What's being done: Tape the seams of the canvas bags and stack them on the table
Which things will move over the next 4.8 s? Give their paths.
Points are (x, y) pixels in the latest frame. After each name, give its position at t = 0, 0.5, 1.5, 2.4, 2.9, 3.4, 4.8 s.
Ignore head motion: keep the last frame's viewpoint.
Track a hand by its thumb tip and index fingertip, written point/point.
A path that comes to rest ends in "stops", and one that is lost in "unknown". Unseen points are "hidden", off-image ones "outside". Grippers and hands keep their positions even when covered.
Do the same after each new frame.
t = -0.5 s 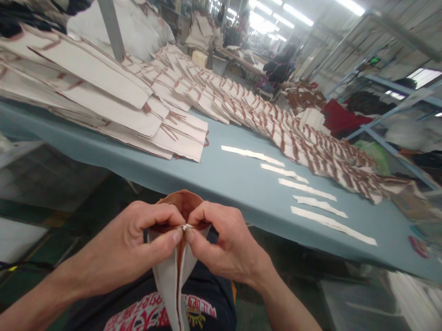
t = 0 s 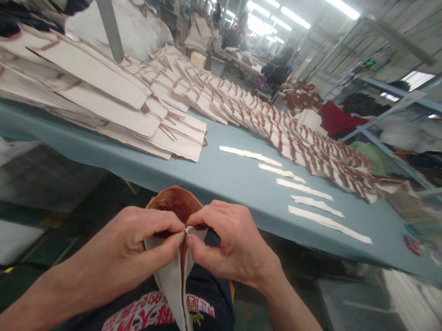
cream canvas bag with brown lining: (177, 257) (179, 258) (171, 266) (162, 272) (166, 265) (183, 257) (194, 252)
right hand: (189, 233)/(186, 238) (199, 237)/(194, 248) (179, 249)/(191, 255) (177, 247)/(194, 248) (182, 245)/(203, 244) (193, 229)/(209, 229) (192, 218)/(204, 243)

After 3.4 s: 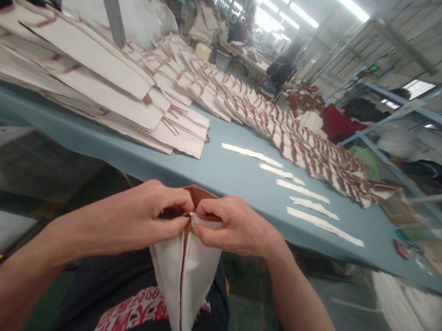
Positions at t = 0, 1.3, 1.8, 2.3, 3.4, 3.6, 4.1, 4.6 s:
cream canvas bag with brown lining: (185, 256) (199, 252) (193, 239) (199, 218) (182, 203) (186, 204) (184, 206) (189, 212)
right hand: (196, 228)/(213, 228) (200, 218)/(207, 243) (195, 232)/(219, 246) (201, 219)/(210, 240) (196, 226)/(191, 231) (196, 224)/(200, 232) (180, 211)/(208, 223) (202, 197)/(211, 217)

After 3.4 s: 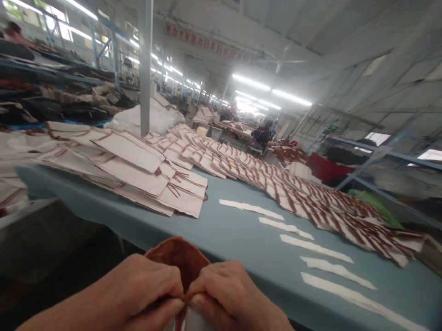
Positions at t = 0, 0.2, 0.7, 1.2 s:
cream canvas bag with brown lining: (181, 276) (184, 278) (182, 279) (187, 288)
left hand: (173, 303)/(159, 322) (176, 299)/(163, 317) (181, 293)/(164, 304) (172, 234)/(178, 277)
right hand: (191, 303)/(187, 314) (191, 302)/(196, 315) (179, 287)/(205, 302) (199, 269)/(209, 293)

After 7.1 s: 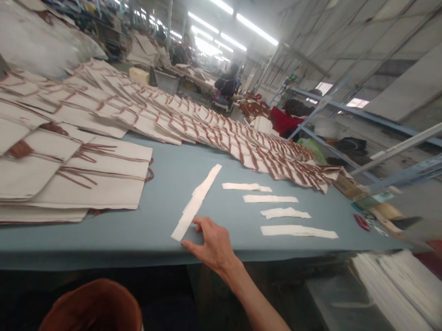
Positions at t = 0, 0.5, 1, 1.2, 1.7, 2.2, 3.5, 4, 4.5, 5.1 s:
cream canvas bag with brown lining: hidden hidden (107, 308) (124, 309) (163, 316) (163, 316) (163, 316) (122, 307) outside outside
white tape strip: hidden hidden hidden hidden (192, 216) (192, 214) (226, 142) (163, 228) (42, 324) outside
right hand: (183, 242)/(191, 223) (177, 235)/(183, 234) (183, 241)/(181, 248) (183, 240)/(182, 249) (195, 216)/(198, 230) (195, 206)/(200, 223) (240, 124)/(236, 128) (171, 186)/(150, 221) (26, 300)/(52, 309) (86, 267)/(78, 287)

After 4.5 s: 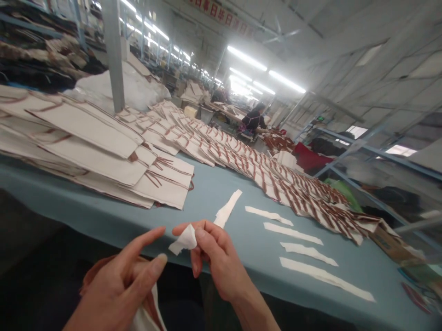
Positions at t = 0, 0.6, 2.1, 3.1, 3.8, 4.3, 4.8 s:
cream canvas bag with brown lining: (131, 299) (138, 319) outside outside outside outside outside
white tape strip: (184, 239) (187, 266) (215, 283) (163, 326) (163, 316) outside outside
left hand: (165, 259)/(162, 240) (176, 282)/(160, 307) (159, 299)/(147, 315) (165, 318)/outside (152, 313)/outside (116, 298)/(113, 330) outside
right hand: (193, 221)/(176, 240) (206, 218)/(183, 235) (261, 225)/(256, 256) (234, 304)/outside (136, 327)/(159, 322) (142, 326)/outside outside

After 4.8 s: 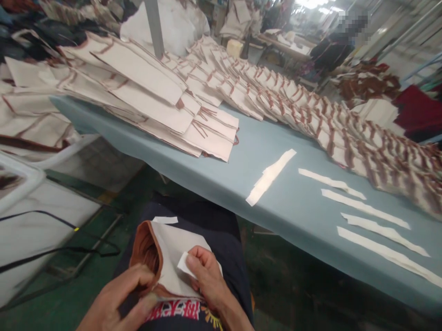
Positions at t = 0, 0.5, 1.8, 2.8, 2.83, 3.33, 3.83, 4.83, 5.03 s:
cream canvas bag with brown lining: (173, 259) (174, 250) (193, 255) (179, 249) (179, 249) (177, 250) (179, 250) (184, 254) (183, 256)
white tape strip: (186, 264) (199, 247) (205, 242) (195, 249) (195, 249) (194, 251) stops
left hand: (158, 282)/(154, 297) (174, 248)/(167, 268) (201, 223)/(183, 254) (199, 229)/(169, 257) (199, 229)/(169, 257) (182, 213)/(187, 256) unknown
right hand: (187, 256)/(189, 269) (200, 238)/(204, 249) (207, 239)/(218, 258) (195, 244)/(204, 253) (195, 243)/(204, 253) (193, 244)/(202, 255) (195, 242)/(202, 252) (197, 243)/(203, 260) (197, 244)/(202, 260)

